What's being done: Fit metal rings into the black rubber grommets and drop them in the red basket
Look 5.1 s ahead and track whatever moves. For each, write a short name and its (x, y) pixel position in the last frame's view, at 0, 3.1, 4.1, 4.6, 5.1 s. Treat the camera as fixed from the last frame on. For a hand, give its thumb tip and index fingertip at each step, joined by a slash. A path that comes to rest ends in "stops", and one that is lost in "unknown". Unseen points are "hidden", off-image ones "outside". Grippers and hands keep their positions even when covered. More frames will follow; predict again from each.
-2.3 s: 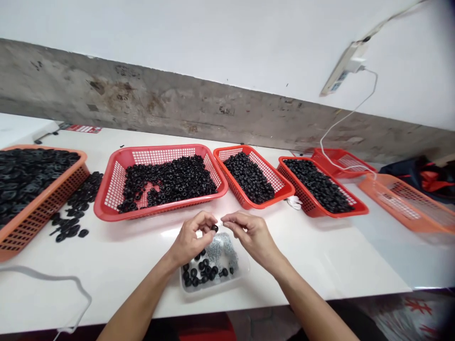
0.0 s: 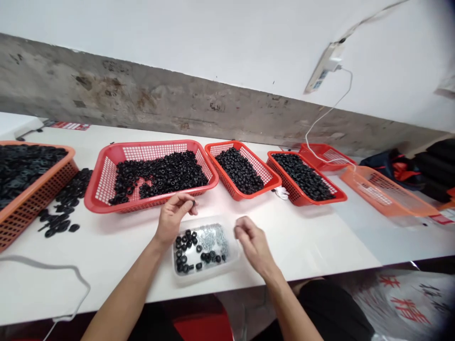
left hand: (193, 202)/(193, 201) (152, 232)/(156, 228) (160, 234)/(166, 231) (162, 234)/(168, 231) (155, 230)/(160, 224)
right hand: (235, 230)/(236, 235) (258, 237)/(255, 243) unknown

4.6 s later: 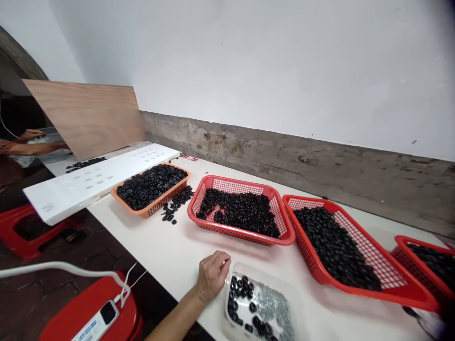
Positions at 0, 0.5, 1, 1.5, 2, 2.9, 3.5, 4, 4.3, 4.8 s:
black rubber grommet: hidden hidden hidden hidden hidden hidden hidden hidden (285, 243) (295, 225)
small metal ring: hidden hidden hidden hidden hidden hidden hidden (335, 306) (297, 236) hidden
left hand: (227, 261)/(232, 261) (222, 254)/(227, 251) (218, 247)/(218, 243) (219, 246)/(216, 240) (216, 247)/(215, 245) (218, 245)/(216, 243) (223, 250)/(220, 247) (227, 245)/(224, 244) (286, 236)/(286, 239) (297, 222)/(299, 228)

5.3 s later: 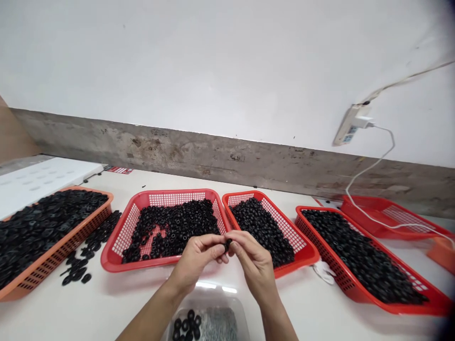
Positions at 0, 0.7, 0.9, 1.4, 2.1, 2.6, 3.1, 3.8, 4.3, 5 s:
black rubber grommet: (227, 244) (224, 242) (222, 241) (227, 245) (232, 251) (232, 252) (234, 257) hidden hidden hidden
left hand: (227, 246)/(232, 243) (226, 240)/(224, 226) (223, 239)/(222, 225) (226, 241)/(231, 246) (232, 249)/(237, 260) (233, 252)/(241, 263) (234, 250)/(240, 259) (230, 248)/(234, 255) (234, 255)/(242, 258) (232, 247)/(239, 257)
right hand: (233, 243)/(225, 238) (231, 242)/(222, 231) (224, 248)/(221, 231) (227, 248)/(223, 232) (228, 250)/(224, 237) (230, 254)/(224, 238) (229, 251)/(222, 238) (231, 255)/(223, 242) (239, 258)/(228, 247) (226, 252)/(223, 239)

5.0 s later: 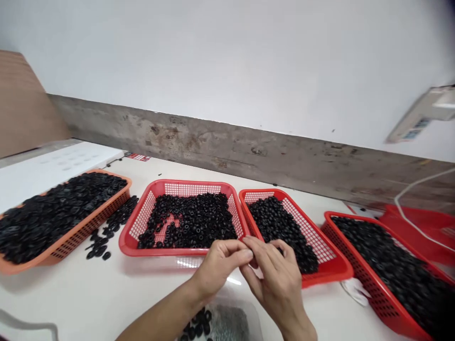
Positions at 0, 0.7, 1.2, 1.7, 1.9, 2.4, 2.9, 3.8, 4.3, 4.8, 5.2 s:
left hand: (255, 253)/(262, 265) (259, 256)/(269, 264) (255, 253)/(260, 262) (254, 253)/(260, 261) (256, 256)/(265, 264) (254, 253)/(264, 262) (258, 256)/(268, 261) (252, 249)/(258, 257) (251, 247)/(256, 255) (251, 246)/(257, 252) (254, 249)/(261, 256)
right hand: (246, 256)/(243, 241) (250, 259)/(245, 242) (252, 264)/(248, 242) (247, 252)/(244, 238) (250, 254)/(248, 240) (245, 256)/(244, 240) (252, 256)/(249, 241) (256, 259)/(253, 235) (258, 249)/(248, 243) (247, 251)/(244, 235) (247, 250)/(244, 235)

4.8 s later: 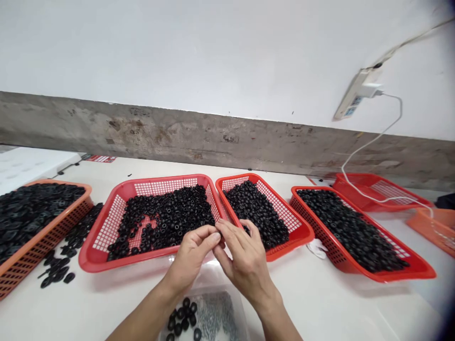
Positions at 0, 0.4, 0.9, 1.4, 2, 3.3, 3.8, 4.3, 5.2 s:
black rubber grommet: (221, 241) (222, 241) (222, 241) (222, 242) (224, 250) (222, 239) (222, 238) (225, 240) hidden
left hand: (222, 233)/(229, 238) (225, 236)/(232, 241) (224, 234)/(235, 243) (219, 231)/(225, 246) (227, 244)/(234, 248) (223, 235)/(224, 243) (225, 234)/(228, 236) (227, 238)/(233, 237) (198, 215)/(200, 210)
right hand: (219, 239)/(214, 225) (219, 239)/(215, 224) (220, 240)/(214, 226) (215, 243)/(213, 227) (219, 255)/(212, 231) (223, 245)/(217, 225) (219, 239)/(216, 227) (223, 241)/(218, 228) (245, 219)/(258, 199)

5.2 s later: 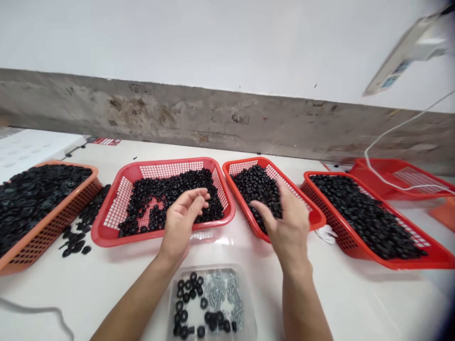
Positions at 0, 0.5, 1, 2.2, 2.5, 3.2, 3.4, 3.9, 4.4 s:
black rubber grommet: hidden hidden hidden (207, 301) (192, 301) (186, 298) (188, 299) (190, 303) (190, 303)
left hand: (204, 197)/(207, 192) (191, 198)/(194, 191) (177, 219)/(179, 211) (206, 310)/(215, 296) (194, 306)/(200, 297) (186, 304)/(192, 291) (188, 306)/(196, 292) (191, 308)/(198, 295) (191, 308)/(197, 295)
right hand: (255, 203)/(271, 182) (208, 258)/(205, 258) (218, 297)/(205, 298) (211, 295)/(209, 303) (213, 293)/(208, 303) (225, 289)/(216, 285) (227, 291)/(217, 285) (228, 299)/(217, 290) (229, 299)/(218, 292)

